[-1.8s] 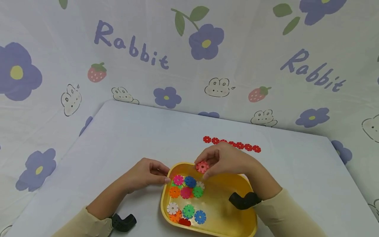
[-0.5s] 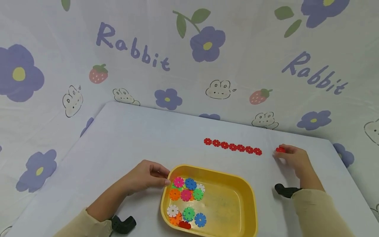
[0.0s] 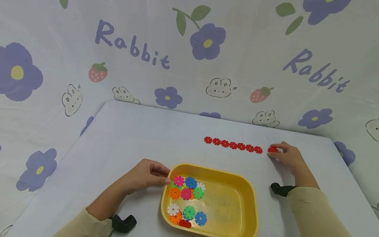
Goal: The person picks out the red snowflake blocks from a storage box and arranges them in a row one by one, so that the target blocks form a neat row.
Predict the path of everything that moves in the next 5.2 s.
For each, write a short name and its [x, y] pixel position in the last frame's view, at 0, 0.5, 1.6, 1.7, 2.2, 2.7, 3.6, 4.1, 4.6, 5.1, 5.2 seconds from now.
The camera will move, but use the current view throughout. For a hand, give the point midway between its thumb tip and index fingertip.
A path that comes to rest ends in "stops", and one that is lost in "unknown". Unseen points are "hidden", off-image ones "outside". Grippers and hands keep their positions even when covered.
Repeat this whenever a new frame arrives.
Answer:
red snowflake block: [185, 224] [185, 224] [185, 224] [185, 224] [185, 224] [182, 221] [175, 197] [174, 198] [175, 194] [178, 191] [178, 191]
right hand: [266, 146] [262, 147] [263, 143] [263, 139] [216, 158] [188, 209] [185, 189] [179, 192] [181, 190] [184, 187] [183, 187]

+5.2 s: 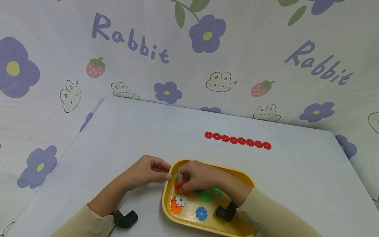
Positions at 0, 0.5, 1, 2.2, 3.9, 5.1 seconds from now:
red snowflake block: [179, 186] [181, 183] [201, 153] [281, 144] [276, 148] [276, 148]
right hand: [184, 182] [180, 179] [199, 152] [272, 140] [268, 136] [184, 193]

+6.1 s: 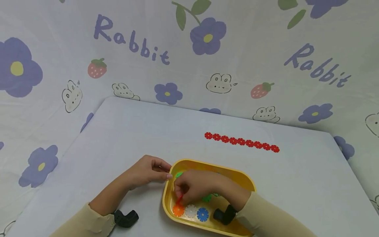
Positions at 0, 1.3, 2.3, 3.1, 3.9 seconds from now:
red snowflake block: [179, 200] [257, 147] [284, 152] stops
right hand: [185, 193] [252, 143] [278, 148] stops

